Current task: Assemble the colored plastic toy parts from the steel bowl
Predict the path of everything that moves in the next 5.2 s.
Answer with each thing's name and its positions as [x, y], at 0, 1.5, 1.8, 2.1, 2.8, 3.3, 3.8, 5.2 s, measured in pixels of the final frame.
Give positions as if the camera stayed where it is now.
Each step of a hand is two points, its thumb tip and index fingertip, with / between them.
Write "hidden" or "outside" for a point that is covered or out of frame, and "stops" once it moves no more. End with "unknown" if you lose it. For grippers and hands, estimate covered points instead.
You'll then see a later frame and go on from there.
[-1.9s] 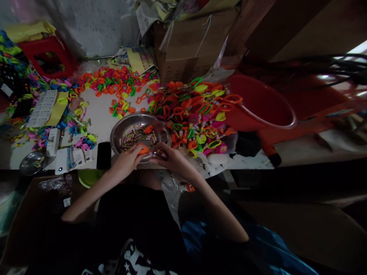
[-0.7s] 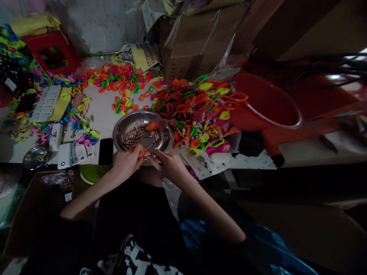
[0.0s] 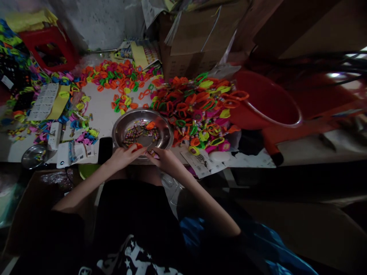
orange plastic toy watch: [138, 147] [143, 146] [145, 145] [158, 143] hidden hidden hidden hidden
left hand: [134, 153]/[145, 148] [142, 152]/[146, 150] [143, 153]/[149, 146] [139, 152]/[143, 141] [141, 154]/[145, 145] [135, 148]/[135, 146] [142, 152]/[140, 146] [141, 153]/[141, 150]
right hand: [147, 154]/[149, 156] [149, 152]/[152, 154] [152, 148]/[155, 151] [164, 142]/[172, 147] [144, 155]/[140, 146] [145, 151]/[142, 147] [143, 156]/[142, 149] [144, 155]/[146, 154]

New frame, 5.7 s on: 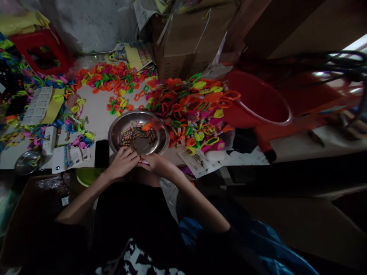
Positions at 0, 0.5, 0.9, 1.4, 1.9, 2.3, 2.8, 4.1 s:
orange plastic toy watch: [139, 160] [164, 128] hidden hidden hidden hidden hidden hidden
orange plastic toy watch: [146, 128] [146, 128] [146, 128] [142, 127] [153, 129] [157, 143] [151, 149] [148, 164]
left hand: [139, 161]/[136, 161] [140, 134]/[139, 129] [142, 130]/[141, 128] [141, 132]/[141, 125] [151, 134]/[149, 132] [157, 152]/[154, 146] [150, 154]/[149, 148] [148, 167]/[148, 164]
right hand: [138, 162]/[139, 161] [176, 139]/[175, 142] [185, 126]/[183, 125] [164, 141]/[160, 138] [166, 140]/[163, 137] [161, 144]/[158, 135] [158, 154]/[154, 148] [152, 168]/[153, 170]

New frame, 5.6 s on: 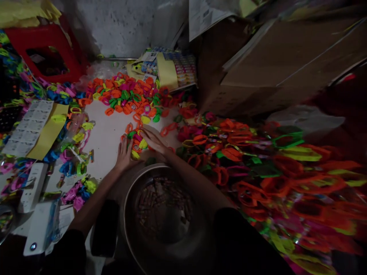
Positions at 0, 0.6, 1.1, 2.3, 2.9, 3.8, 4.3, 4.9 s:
handful of colorful plastic toy parts: [137, 143] [141, 143] [163, 159] [148, 224] [142, 221] stops
small orange watch case: hidden [119, 136] [119, 136] [119, 136] [119, 134] hidden hidden [148, 147]
small green watch case: hidden [129, 131] [129, 131] [129, 131] [129, 131] hidden hidden [157, 139]
left hand: [143, 161]/[133, 140] [146, 152]/[142, 140] [167, 176]/[167, 162] [156, 240]/[150, 215] [128, 134]/[119, 129] unknown
right hand: [141, 133]/[138, 128] [138, 131]/[136, 129] [170, 154]/[165, 149] [148, 201]/[140, 195] [161, 222]/[161, 200] [166, 220]/[162, 204] [161, 223]/[156, 209] [160, 225]/[154, 213]

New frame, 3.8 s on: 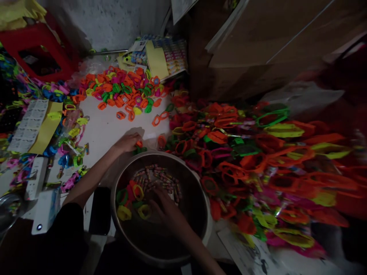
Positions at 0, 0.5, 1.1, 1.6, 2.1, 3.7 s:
small orange watch case: hidden hidden [136, 137] [142, 199] [157, 229] [139, 245]
small green watch case: hidden hidden [144, 129] [153, 207] [158, 232] [158, 232]
right hand: [152, 201]/[150, 188] [147, 204]/[144, 192] [146, 205]/[141, 196] [175, 190]/[171, 181] [167, 196]/[169, 188] [167, 207]/[171, 198]

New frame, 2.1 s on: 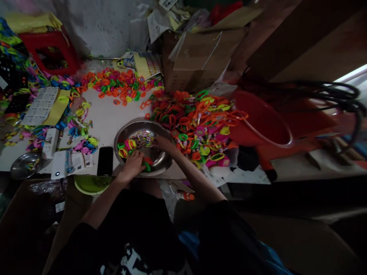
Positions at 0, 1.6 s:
small orange watch case: [147, 160] [136, 164]
left hand: [144, 165]/[144, 158] [143, 187]/[145, 186]
right hand: [153, 146]/[154, 143] [153, 157]/[155, 154]

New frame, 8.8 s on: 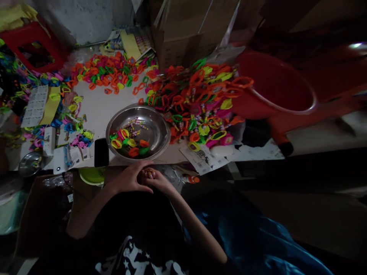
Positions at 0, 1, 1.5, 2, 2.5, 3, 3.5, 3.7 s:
small green watch case: [143, 151] [150, 160] [145, 164] [129, 169] [129, 173] [128, 179] [132, 177] [134, 177]
bunch of patterned toy straps: [150, 174] [165, 159] [160, 165] [146, 172] [140, 174] [142, 178] [145, 174] [150, 176]
left hand: [152, 190]/[153, 163] [146, 158]/[150, 154] [147, 168]/[145, 163] [135, 172]/[130, 170] [134, 176]/[129, 175] [135, 181]/[131, 176] [137, 177]/[134, 175] [141, 180]/[136, 176]
right hand: [143, 182]/[144, 177] [156, 161]/[157, 154] [150, 168]/[153, 160] [145, 176]/[140, 170] [143, 178]/[136, 174] [147, 183]/[140, 180] [145, 180]/[143, 174] [150, 180]/[146, 176]

